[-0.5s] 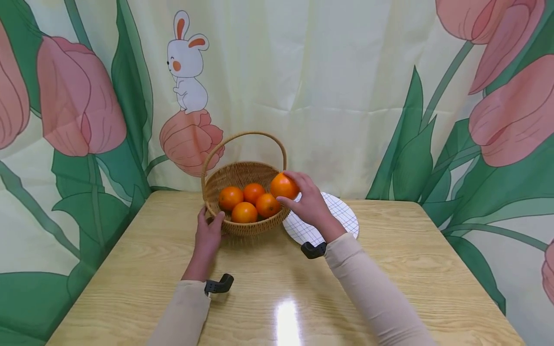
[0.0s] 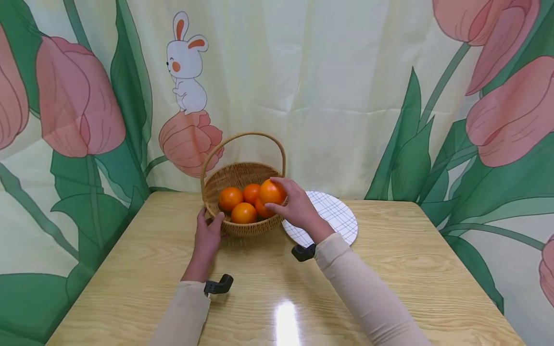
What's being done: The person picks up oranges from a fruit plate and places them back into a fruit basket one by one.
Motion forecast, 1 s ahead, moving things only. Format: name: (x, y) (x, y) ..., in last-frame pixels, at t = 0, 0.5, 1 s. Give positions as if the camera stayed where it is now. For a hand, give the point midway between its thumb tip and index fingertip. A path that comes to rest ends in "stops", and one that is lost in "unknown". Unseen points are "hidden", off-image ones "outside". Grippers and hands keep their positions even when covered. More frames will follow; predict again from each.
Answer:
orange: (272, 193) (266, 199) (266, 207)
right hand: (270, 192) (265, 197) (264, 203)

